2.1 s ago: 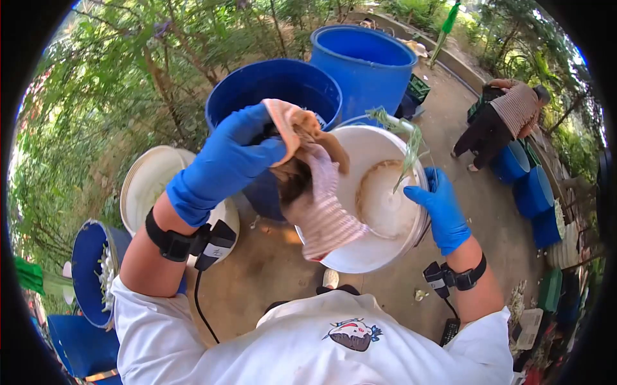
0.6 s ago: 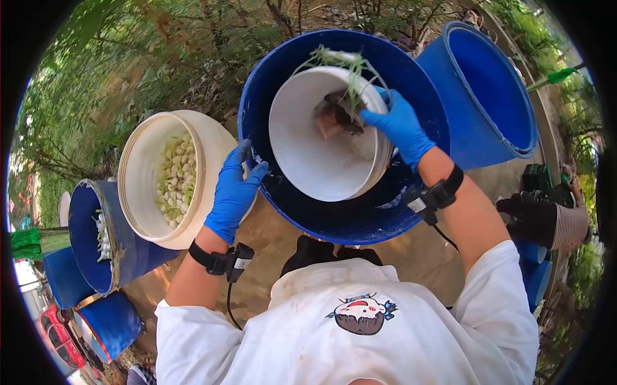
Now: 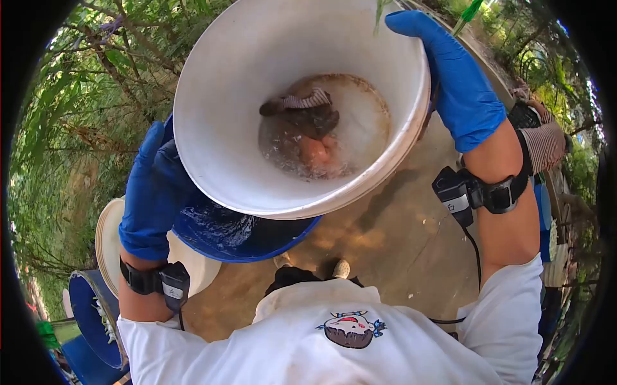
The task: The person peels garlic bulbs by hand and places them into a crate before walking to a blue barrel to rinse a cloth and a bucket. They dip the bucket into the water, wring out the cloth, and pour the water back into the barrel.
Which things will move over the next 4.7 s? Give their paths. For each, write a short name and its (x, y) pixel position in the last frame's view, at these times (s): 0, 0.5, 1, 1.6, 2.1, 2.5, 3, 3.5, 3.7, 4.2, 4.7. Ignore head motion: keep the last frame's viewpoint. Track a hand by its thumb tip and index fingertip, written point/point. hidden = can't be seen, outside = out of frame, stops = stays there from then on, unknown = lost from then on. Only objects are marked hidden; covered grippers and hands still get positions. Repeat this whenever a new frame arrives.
white plastic bucket: (304, 106) (238, 127) (236, 171) (236, 142) (473, 217) (434, 242) (401, 238) stops
striped pink and orange cloth: (304, 127) (250, 157) (253, 148) (256, 137) (476, 231) (439, 238) (404, 235) (400, 230) (391, 233) (395, 234) (413, 228)
left hand: (156, 129)/(198, 121) (144, 179)/(164, 171) (124, 226)/(134, 215) (136, 161)/(169, 160) (452, 177)/(446, 190) (432, 216)/(429, 223) (398, 221)/(395, 225) (412, 200)/(412, 200) (412, 196)/(414, 196) (410, 193)/(411, 193) (410, 227)/(416, 225)
right hand: (396, 21)/(374, 25) (275, 61)/(278, 66) (206, 181)/(219, 155) (261, 76)/(272, 72) (513, 226)/(505, 224) (450, 255)/(448, 255) (417, 248)/(419, 247) (406, 240)/(407, 241) (390, 248)/(393, 250) (382, 233)/(381, 231) (414, 232)/(412, 231)

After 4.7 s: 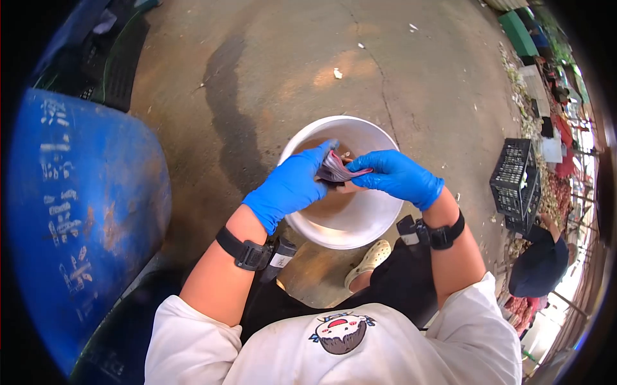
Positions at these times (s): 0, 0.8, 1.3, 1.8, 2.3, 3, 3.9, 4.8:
striped pink and orange cloth: (339, 168) (344, 165) (328, 157) (324, 160) (331, 169) (327, 165) hidden (326, 166)
left hand: (331, 178)/(339, 150) (358, 171)/(365, 165) (353, 172)/(363, 168) (339, 169)/(349, 169) (347, 176)/(359, 174) (344, 172)/(348, 161) (312, 150)/(290, 122) (311, 158)/(335, 167)
right hand: (356, 182)/(347, 176) (373, 159)/(361, 150) (356, 168)/(353, 154) (345, 173)/(344, 159) (348, 170)/(348, 156) (352, 158)/(340, 162) (301, 172)/(304, 170) (317, 178)/(314, 174)

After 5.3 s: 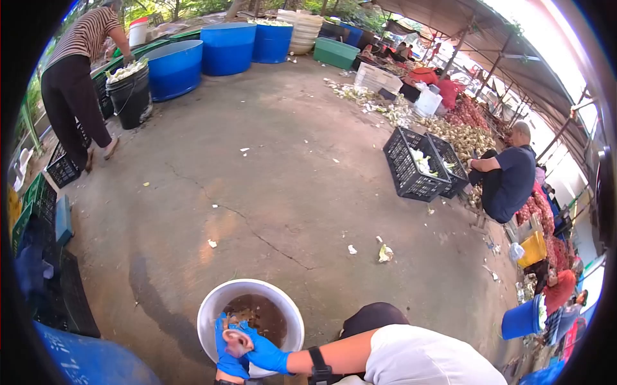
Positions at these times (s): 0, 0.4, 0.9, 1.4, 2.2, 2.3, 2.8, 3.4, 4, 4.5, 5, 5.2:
striped pink and orange cloth: (237, 342) (251, 312) (235, 338) (246, 322) (250, 317) (247, 313) (243, 317) (238, 333) (243, 344) (247, 330) (251, 322) (238, 321)
left hand: (224, 321)/(237, 316) (247, 324)/(255, 315) (231, 331)/(240, 320) (235, 328)/(243, 317) (236, 324)/(240, 325) (225, 324)/(223, 321) (204, 329)/(209, 321) (229, 327)/(240, 318) (221, 324)/(234, 312) (228, 320)/(243, 318) (227, 313)/(244, 311) (213, 325)/(223, 319)
right hand: (234, 335)/(232, 324) (246, 314)/(242, 314) (234, 333)/(231, 315) (237, 331)/(233, 321) (237, 313)/(237, 312) (237, 320)/(239, 319) (241, 326)/(245, 322) (228, 338)/(226, 327) (237, 341)/(227, 321) (237, 346)/(233, 331) (241, 296)/(240, 303) (243, 311)/(244, 311)

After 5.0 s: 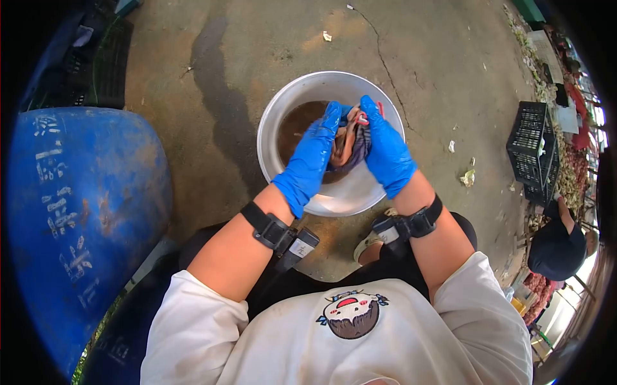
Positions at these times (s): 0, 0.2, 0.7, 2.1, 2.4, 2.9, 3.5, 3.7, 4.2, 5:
white plastic bucket: (331, 143) (331, 143) (331, 143) (331, 143) (331, 143) (325, 147) (326, 159) (391, 177) hidden hidden
striped pink and orange cloth: (351, 138) (327, 127) (322, 130) (330, 125) (318, 122) (298, 113) (317, 134) (438, 123) hidden hidden
left hand: (328, 109)/(347, 120) (288, 115)/(305, 116) (277, 113)/(285, 106) (342, 123)/(356, 115) (340, 131)/(343, 121) (329, 113)/(322, 111) (341, 137)/(326, 111) (483, 145)/(450, 106) unknown
right hand: (367, 99)/(355, 107) (347, 120)/(343, 120) (324, 142)/(322, 138) (348, 133)/(352, 106) (342, 140)/(360, 105) (386, 156)/(392, 145) (389, 185)/(389, 175) (480, 214)/(470, 199) unknown

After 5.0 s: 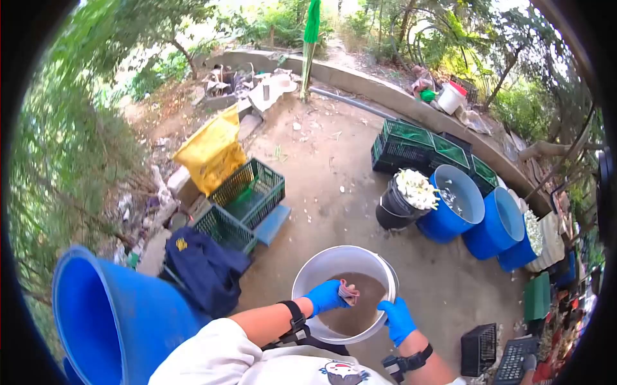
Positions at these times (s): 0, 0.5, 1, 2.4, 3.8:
white plastic bucket: (344, 294) (340, 143) (330, 88) (186, 99) hidden
striped pink and orange cloth: (348, 293) (334, 148) (314, 80) (214, 96) hidden
left hand: (355, 301)/(354, 300) (340, 140)/(340, 152) (312, 75)/(316, 77) (211, 97)/(210, 97) unknown
right hand: (381, 305)/(384, 300) (364, 140)/(366, 143) (345, 84)/(345, 89) (175, 100)/(175, 100) unknown

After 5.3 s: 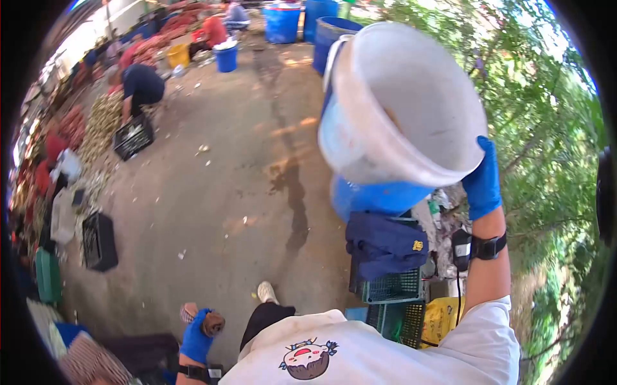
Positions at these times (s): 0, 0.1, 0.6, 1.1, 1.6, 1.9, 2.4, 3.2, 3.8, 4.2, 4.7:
white plastic bucket: (400, 106) (436, 79) (429, 110) (439, 97) (397, 31) (380, 54) (364, 54) (333, 13) (212, 52) (180, 69) (149, 73)
striped pink and orange cloth: (204, 320) (202, 274) (248, 134) (291, 90) (309, 60) (284, 52) (289, 44) (321, 3) hidden hidden hidden
left hand: (209, 322)/(212, 318) (201, 268)/(208, 267) (249, 129)/(253, 134) (292, 85)/(294, 92) (310, 58)/(313, 63) (286, 51)/(287, 55) (291, 42)/(292, 47) (322, 3)/(324, 6) (227, 76)/(223, 80) (193, 88)/(191, 94) (161, 87)/(161, 92)
right hand: (485, 144)/(467, 130) (496, 110)/(484, 103) (448, 98)/(450, 106) (468, 84)/(465, 90) (414, 26)/(419, 31) (374, 50)/(384, 49) (371, 46)/(377, 49) outside (224, 39)/(220, 43) (184, 62)/(177, 67) (150, 69)/(148, 72)

